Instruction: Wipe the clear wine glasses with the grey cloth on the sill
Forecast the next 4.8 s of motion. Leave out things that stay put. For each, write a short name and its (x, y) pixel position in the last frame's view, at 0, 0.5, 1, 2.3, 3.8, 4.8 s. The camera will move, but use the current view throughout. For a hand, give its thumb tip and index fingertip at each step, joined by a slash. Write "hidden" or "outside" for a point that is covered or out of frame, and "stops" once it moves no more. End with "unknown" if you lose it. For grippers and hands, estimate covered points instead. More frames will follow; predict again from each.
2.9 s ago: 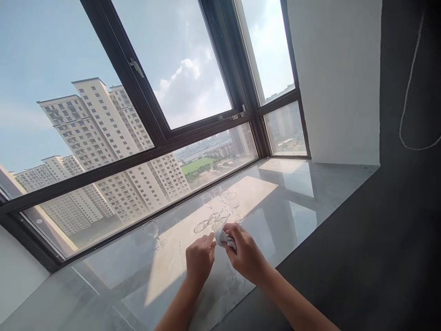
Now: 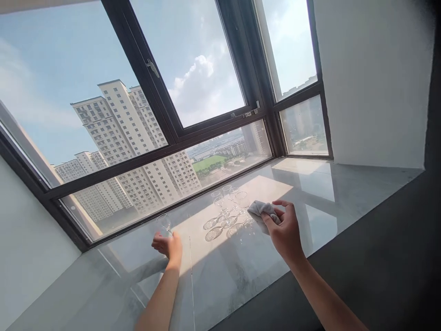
grey cloth: (263, 211) (251, 217) (245, 225) (256, 222) (280, 208) (282, 210)
clear wine glass: (163, 227) (170, 222) (226, 225) (234, 235) (235, 221) (238, 223)
left hand: (174, 232)/(161, 230) (178, 230)/(178, 228) (225, 231)/(227, 225) (235, 239)/(236, 233) (233, 229)/(232, 234) (236, 237)/(238, 233)
right hand: (262, 211)/(272, 204) (252, 219)/(260, 212) (246, 227)/(249, 218) (254, 222)/(258, 213) (277, 209)/(285, 203) (281, 211)/(288, 205)

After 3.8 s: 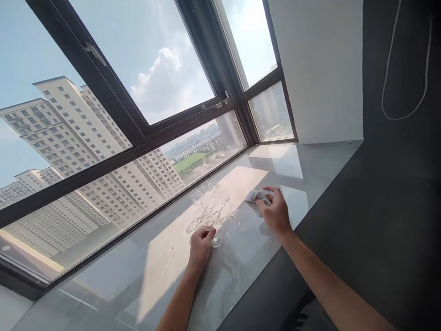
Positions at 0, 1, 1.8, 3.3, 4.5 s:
clear wine glass: (214, 221) (219, 222) (212, 225) (128, 254) (127, 256)
left hand: (216, 228)/(216, 233) (220, 235)/(222, 230) (226, 245)/(230, 246) (150, 266)/(149, 262) (220, 232)/(216, 222)

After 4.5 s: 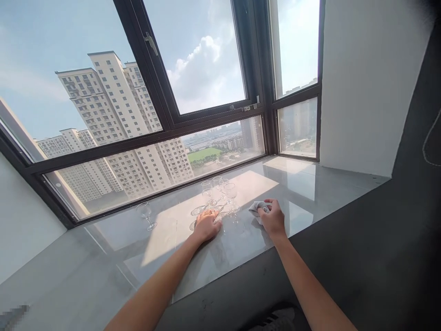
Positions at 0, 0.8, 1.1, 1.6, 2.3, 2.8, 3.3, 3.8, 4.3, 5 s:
clear wine glass: (212, 202) (144, 225) (140, 225) stops
clear wine glass: (229, 195) (229, 195) (229, 195) (230, 193) (184, 224) (134, 236) (128, 238) stops
clear wine glass: (207, 190) (207, 190) (207, 190) (207, 190) (207, 190) (207, 190) (207, 190) (207, 190) (207, 190) (163, 210)
left hand: (221, 222)/(219, 212) (152, 241)/(152, 234) (161, 247)/(162, 243) (242, 217)/(239, 205) (198, 257)/(200, 237) (154, 255)/(151, 244) (151, 257)/(143, 249) (208, 215)/(207, 206) (216, 209)/(214, 202) (180, 220)/(175, 219)

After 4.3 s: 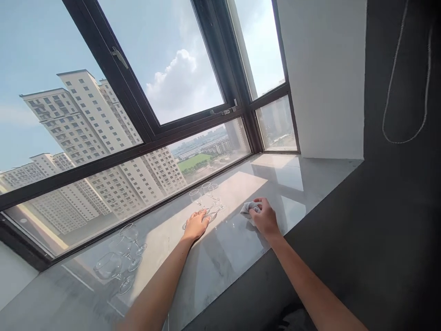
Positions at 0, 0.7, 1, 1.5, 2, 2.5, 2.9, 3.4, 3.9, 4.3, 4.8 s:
clear wine glass: (196, 200) (151, 229) (148, 229) stops
clear wine glass: (209, 200) (209, 200) (209, 200) (209, 200) (209, 201) (181, 231) (143, 246) stops
clear wine glass: (207, 191) (207, 191) (207, 191) (207, 191) (207, 191) (207, 191) (207, 191) (207, 191) (207, 192) (208, 192) (196, 219)
left hand: (208, 217)/(206, 211) (171, 237)/(166, 237) (168, 237)/(164, 237) (203, 237)/(201, 226) (229, 218)/(225, 209) (202, 268)/(200, 247) (168, 258)/(162, 251) (195, 249)/(198, 242) (222, 212)/(217, 204) (223, 211)/(218, 204) (215, 243)/(211, 229)

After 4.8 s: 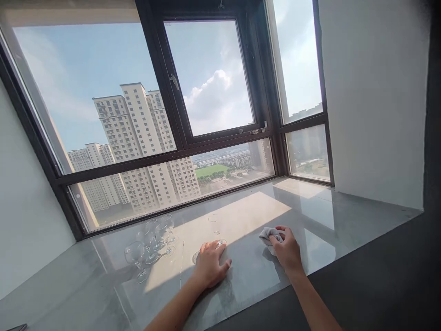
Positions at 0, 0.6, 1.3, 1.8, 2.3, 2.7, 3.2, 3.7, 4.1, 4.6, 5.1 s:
grey cloth: (270, 235) (270, 238) (265, 240) (262, 240) (262, 241) (254, 244) (236, 255) (235, 256) (233, 255) (222, 235) (245, 228)
clear wine glass: (214, 229) (156, 255) (151, 255) (151, 255) (151, 255) (155, 251) (158, 249) (174, 247) (215, 229) (221, 237) (227, 229)
left hand: (229, 259)/(226, 243) (177, 276)/(171, 264) (174, 281)/(172, 300) (170, 279)/(171, 289) (163, 274)/(164, 279) (161, 267)/(156, 261) (166, 264)/(164, 258) (178, 258)/(176, 272) (213, 242)/(212, 248) (215, 240)/(216, 245) (220, 239)/(224, 240)
right hand: (271, 232)/(275, 229) (269, 235)/(275, 231) (265, 238)/(271, 228) (264, 241)/(267, 225) (266, 240)/(262, 222) (258, 245)/(252, 224) (240, 254)/(234, 235) (239, 257)/(233, 240) (238, 258)/(231, 239) (229, 241)/(223, 227) (248, 230)/(247, 216)

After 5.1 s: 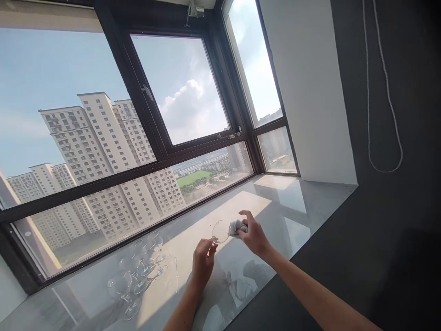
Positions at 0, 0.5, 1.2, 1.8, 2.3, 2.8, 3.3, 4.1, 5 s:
grey cloth: (237, 228) (231, 233) (236, 239) (232, 238) (236, 226) (224, 250) (246, 232) (244, 234) (244, 235)
clear wine glass: (121, 289) (121, 289) (121, 289) (121, 289) (121, 289) (121, 289) (121, 289) (121, 289) (138, 275)
clear wine glass: (220, 233) (227, 245) (228, 244) (220, 230) (235, 247) (195, 238) (212, 228) (220, 210) (220, 210)
left hand: (214, 244)/(219, 245) (222, 251)/(225, 252) (222, 251)/(226, 255) (221, 245)/(225, 252) (227, 254)/(228, 261) (213, 240)/(214, 243) (220, 237)/(220, 239) (217, 234)/(219, 231) (144, 291)/(148, 291)
right hand: (240, 229)/(237, 216) (234, 235)/(227, 220) (235, 238)/(232, 221) (232, 236)/(234, 224) (239, 227)/(235, 214) (225, 252)/(226, 237) (245, 232)/(247, 224) stops

